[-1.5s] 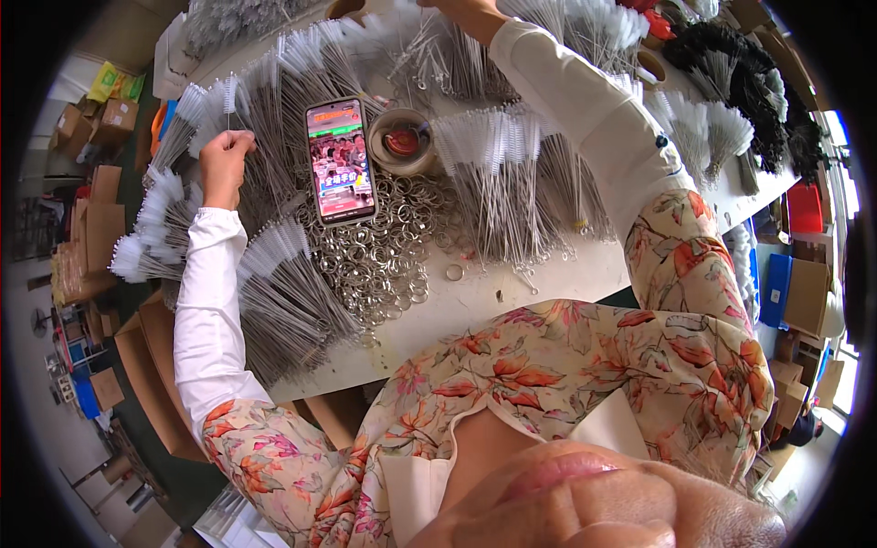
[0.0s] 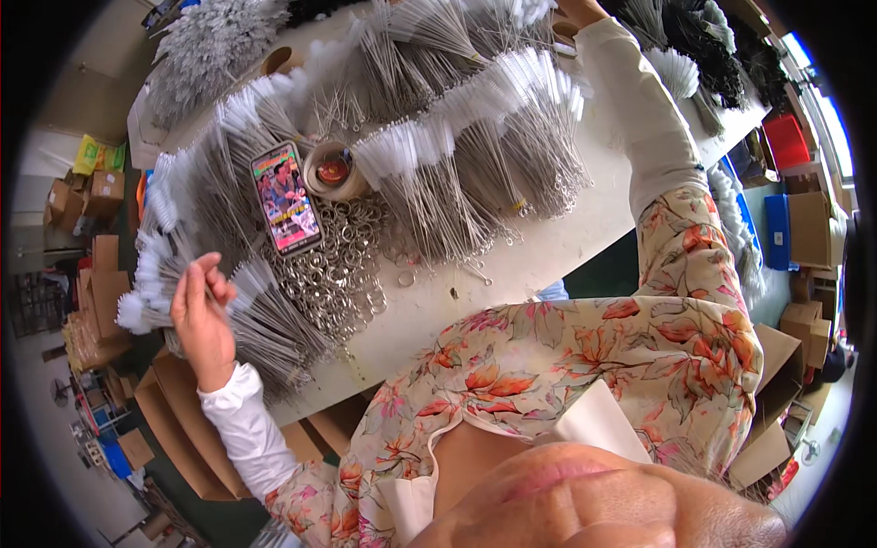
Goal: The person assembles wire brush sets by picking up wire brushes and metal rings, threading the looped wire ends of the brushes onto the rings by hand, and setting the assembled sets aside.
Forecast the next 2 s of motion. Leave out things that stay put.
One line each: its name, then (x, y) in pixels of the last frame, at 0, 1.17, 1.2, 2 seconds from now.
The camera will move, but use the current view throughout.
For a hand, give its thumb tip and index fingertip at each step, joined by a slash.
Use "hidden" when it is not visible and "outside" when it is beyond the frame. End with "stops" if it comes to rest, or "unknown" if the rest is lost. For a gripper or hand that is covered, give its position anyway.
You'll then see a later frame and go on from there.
small bunch of white-bristled wire brushes: hidden (610, 232) (601, 237) (534, 282)
left hand: (189, 265)/(212, 253) (484, 310)/(480, 294) (483, 310)/(479, 294) (412, 289)/(400, 281)
right hand: outside (537, 255)/(535, 249) (531, 259)/(529, 254) (479, 285)/(479, 283)

